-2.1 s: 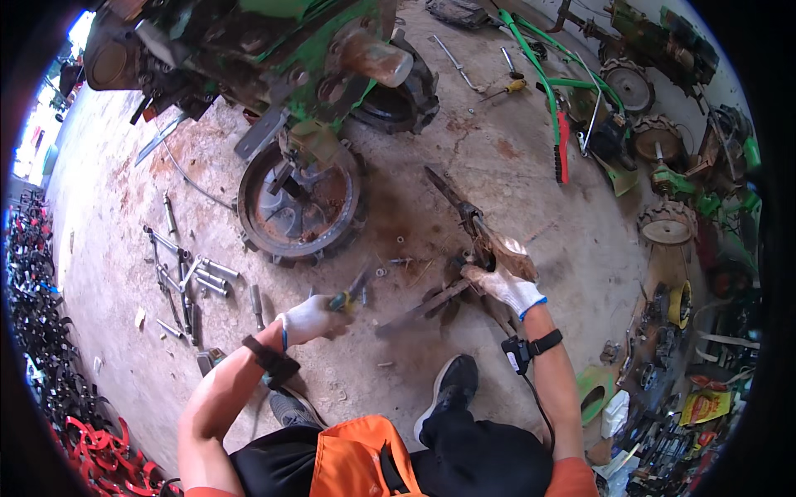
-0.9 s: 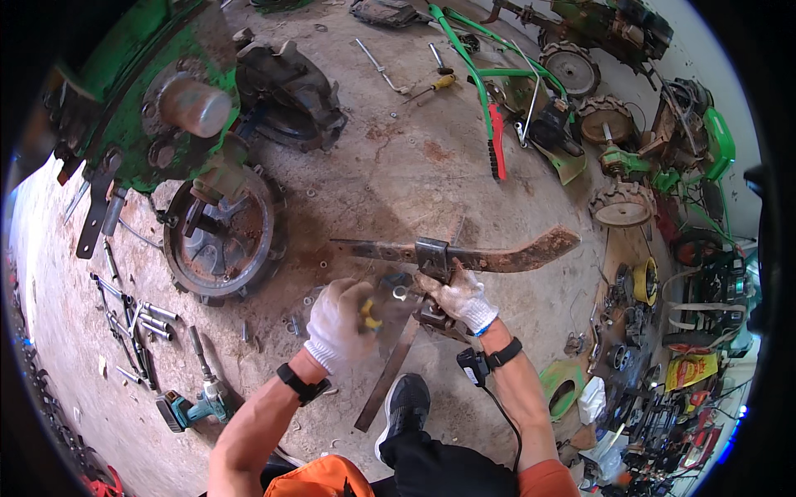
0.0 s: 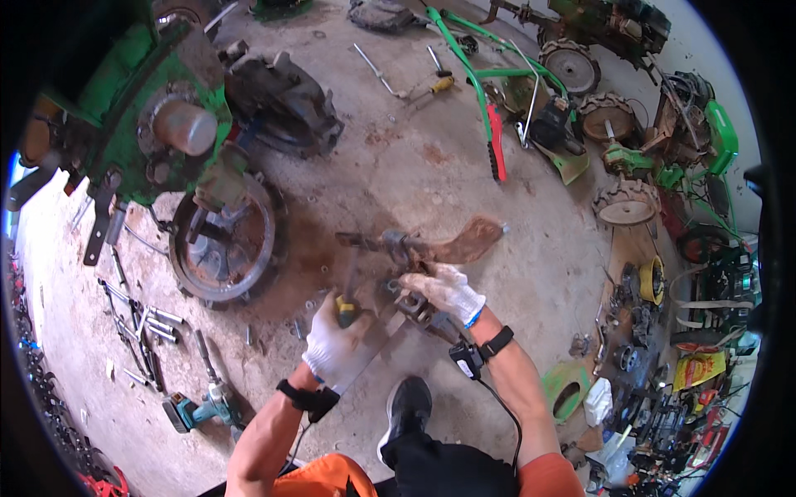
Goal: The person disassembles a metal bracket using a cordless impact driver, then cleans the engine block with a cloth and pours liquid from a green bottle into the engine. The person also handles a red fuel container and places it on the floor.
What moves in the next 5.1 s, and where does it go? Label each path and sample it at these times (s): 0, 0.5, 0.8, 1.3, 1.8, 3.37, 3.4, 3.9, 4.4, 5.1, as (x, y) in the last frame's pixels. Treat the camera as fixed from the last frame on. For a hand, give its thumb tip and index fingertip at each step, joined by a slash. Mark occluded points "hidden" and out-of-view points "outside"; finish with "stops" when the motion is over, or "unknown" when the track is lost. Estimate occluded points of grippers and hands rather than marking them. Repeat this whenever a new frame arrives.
yellow and green handled pliers: (348, 302) (396, 287) (421, 292) (402, 326) (491, 302) (371, 294) (352, 291) (283, 281) (246, 339) (273, 376)
curved rusty metal blade: (432, 250) (415, 292) (383, 269) (384, 291) (414, 275) (512, 239) (513, 237) (520, 175) stops
rusty metal bracket with long slotted bar: (415, 304) (430, 294) (421, 298) (407, 305) (394, 310) (394, 310) (394, 310) (394, 310) (394, 310) (397, 300)
left hand: (373, 314)/(359, 296) (443, 315)/(397, 269) (440, 310)/(406, 278) (422, 339)/(395, 309) (512, 344)/(459, 296) (388, 323)/(388, 276) (367, 314)/(363, 268) (299, 310)/(286, 276) (246, 366)/(243, 330) (274, 396)/(270, 372)
right hand: (403, 279)/(396, 271) (392, 260)/(383, 258) (418, 250)/(410, 245) (396, 272)/(394, 246) (412, 331)/(409, 298) (496, 275)/(501, 253) (502, 273)/(511, 252) (528, 197)/(535, 190) (408, 347)/(415, 309) (386, 321)/(423, 270)

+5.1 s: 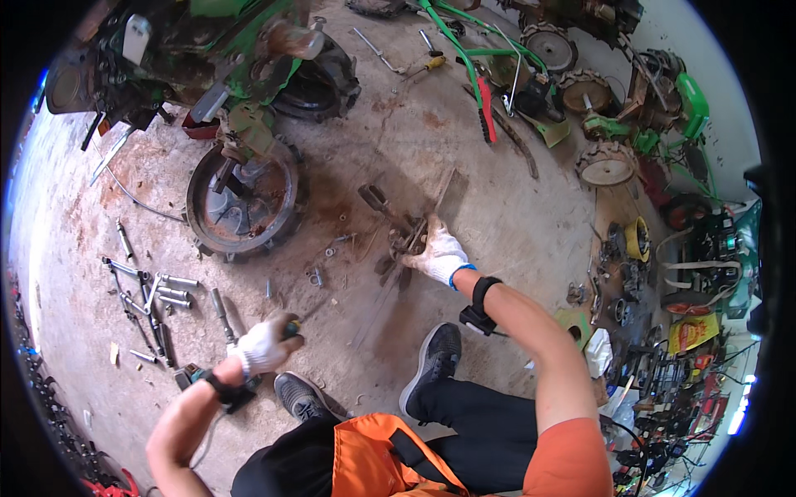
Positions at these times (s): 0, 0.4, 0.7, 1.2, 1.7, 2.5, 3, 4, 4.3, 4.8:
yellow and green handled pliers: (296, 326) (330, 318) (329, 315) (332, 311) (333, 310) (317, 314) stops
rusty metal bracket with long slotted bar: (413, 239) (423, 233) (436, 224) (442, 222) (461, 218) (490, 235) (437, 258) (407, 265) stops
teal cordless impact driver: (214, 376) (214, 376) (214, 376) (214, 376) (214, 376) (214, 376) (238, 369) (270, 335) (270, 317) (285, 320)
left hand: (301, 341)/(294, 321) (334, 335)/(330, 316) (329, 330)/(323, 312) (332, 326)/(324, 310) (323, 328)/(321, 306) (240, 340)/(228, 328) (237, 389)/(225, 363) (284, 373)/(290, 347) (278, 353)/(285, 333) (286, 336)/(292, 304)
right hand: (403, 262)/(432, 215) (423, 255)/(441, 217) (446, 243)/(450, 201) (473, 222)/(448, 193) (497, 199)/(464, 192) (503, 217)/(478, 219) (465, 264)/(441, 269) (432, 250)/(409, 244) (433, 250)/(410, 246) (431, 246)/(413, 239)

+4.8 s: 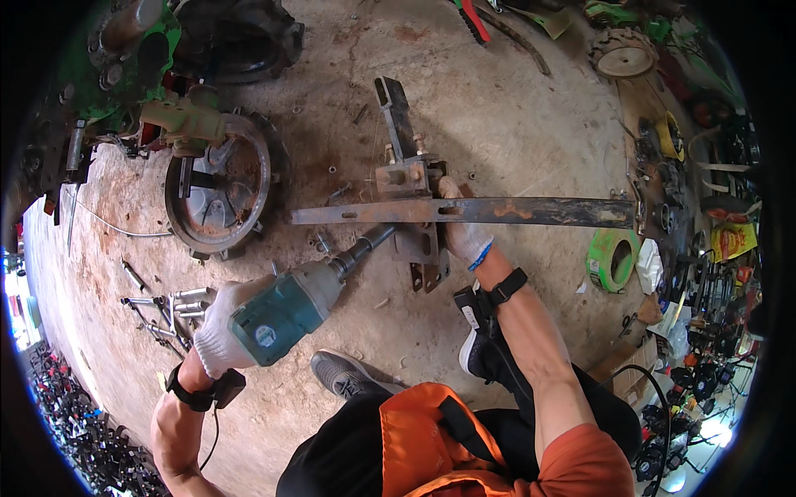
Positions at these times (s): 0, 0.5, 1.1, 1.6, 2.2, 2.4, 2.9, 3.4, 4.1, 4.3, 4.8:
rusty metal bracket with long slotted bar: (415, 205) (415, 203) (410, 203) (403, 199) (394, 206) (393, 208) (386, 215) (390, 208) (394, 204) (396, 205) (384, 208)
teal cordless impact driver: (286, 313) (277, 317) (282, 321) (284, 319) (271, 319) (263, 321) (277, 315) (256, 325) (251, 341) (252, 365) (282, 369)
left hand: (290, 331)/(288, 293) (303, 335)/(307, 320) (307, 347)/(307, 353) (289, 342)/(286, 333) (276, 358)/(275, 337) (272, 362)/(270, 347) (289, 353)/(285, 353) (270, 363)/(272, 357) (264, 371)/(263, 357) (263, 392)/(265, 368) (279, 397)/(284, 373)
right hand: (440, 177)/(417, 173) (436, 177)/(414, 174) (435, 177)/(412, 184) (424, 183)/(408, 184) (412, 203)/(401, 195) (411, 205)/(401, 200) (413, 214)/(406, 197) (413, 199)/(400, 194) (408, 190)/(395, 194) (414, 191)/(400, 190) (410, 214)/(398, 198)

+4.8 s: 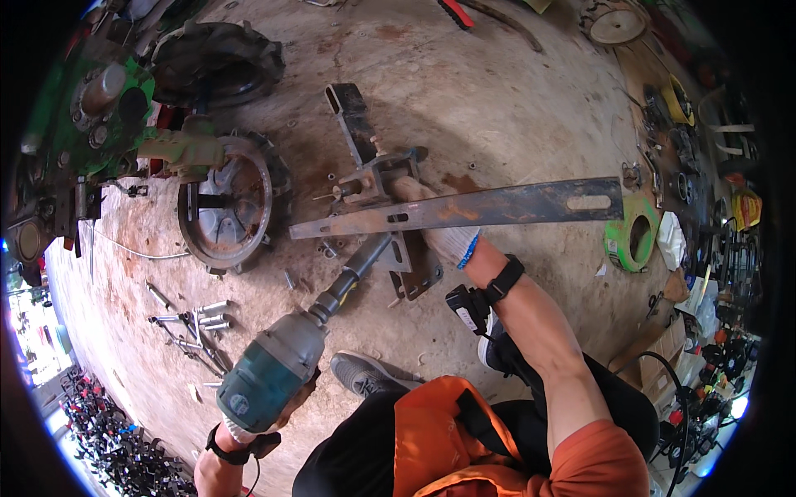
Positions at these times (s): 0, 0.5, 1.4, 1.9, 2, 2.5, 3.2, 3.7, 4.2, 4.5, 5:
rusty metal bracket with long slotted bar: (388, 209) (390, 203) (388, 203) (381, 216) (380, 215) (381, 211) (391, 203) (392, 207) (393, 209) (397, 206) (410, 186)
teal cordless impact driver: (274, 370) (273, 347) (278, 363) (263, 349) (256, 346) (255, 339) (246, 329) (249, 328) (248, 335) (244, 348) (264, 372)
left hand: (292, 398)/(297, 376) (287, 363)/(284, 330) (296, 374)/(296, 358) (306, 370)/(301, 350) (304, 375)/(301, 357) (301, 368)/(299, 366) (287, 358)/(293, 351) (290, 360)/(294, 353) (291, 368)/(292, 350) (286, 372)/(285, 350) (285, 389)/(279, 365)
right hand: (414, 212)/(401, 197) (401, 191)/(391, 189) (399, 195)/(389, 188) (397, 207)/(385, 198) (391, 210)/(381, 203) (401, 208)/(388, 197) (407, 211)/(396, 210) (412, 205)/(408, 204) (412, 201)/(409, 211) (417, 202)/(410, 203) (431, 179)/(414, 177)

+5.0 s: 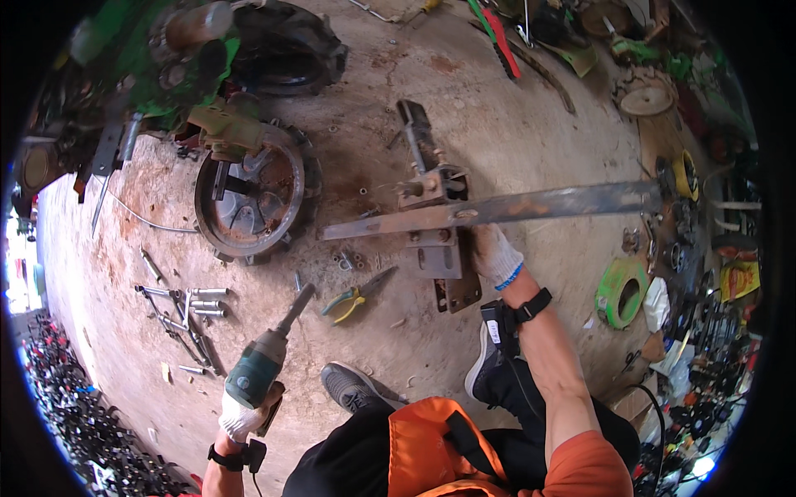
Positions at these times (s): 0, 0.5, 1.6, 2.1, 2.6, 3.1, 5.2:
rusty metal bracket with long slotted bar: (438, 216) (510, 147) (457, 226) (439, 237) (436, 235) (439, 247) (439, 232)
teal cordless impact driver: (257, 369) (265, 371) (283, 373) stops
left hand: (277, 390)/(275, 365) (269, 379)/(262, 365) (517, 173)/(496, 170) (502, 163)/(493, 168) (495, 164)/(491, 167) (497, 196)/(485, 193) (419, 268)/(403, 262)
right hand: (459, 215)/(443, 208) (525, 138)/(500, 140) (434, 181)/(421, 191) (423, 213)/(406, 219) (421, 218)/(399, 211) (437, 234)/(421, 224) (460, 238)/(442, 229)

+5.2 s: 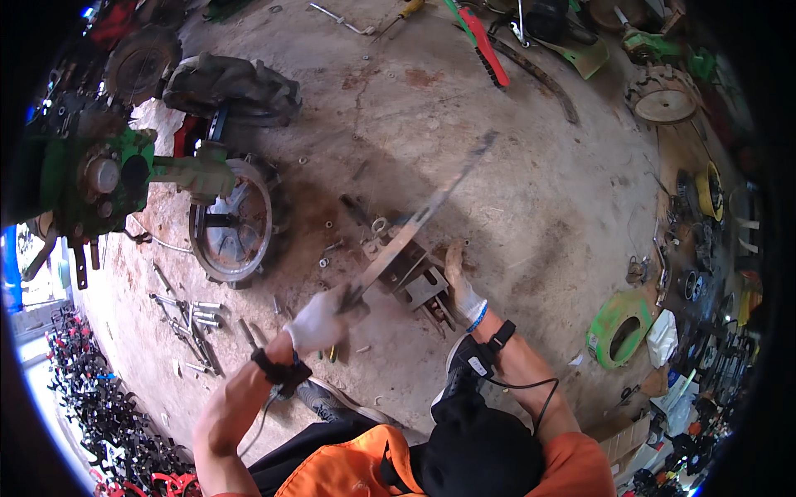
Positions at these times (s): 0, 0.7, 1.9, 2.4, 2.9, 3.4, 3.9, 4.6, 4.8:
rusty metal bracket with long slotted bar: (405, 263) (410, 264) (434, 253) (425, 267) (419, 265) (420, 267) (419, 268) (414, 262) (407, 258)
left hand: (365, 308)/(355, 299) (386, 354)/(387, 314) (453, 361)/(453, 329) (383, 362)/(374, 332) (360, 345)/(354, 335) (353, 335)/(350, 325) (333, 313)/(331, 295) (320, 269)/(316, 254) (324, 280)/(318, 257)
right hand: (434, 266)/(422, 253) (432, 254)/(416, 250) (479, 298)/(469, 294) (449, 302)/(465, 251) (425, 314)/(451, 255) (427, 312)/(443, 257) (442, 303)/(455, 273) (460, 282)/(476, 252) (447, 285)/(468, 259)

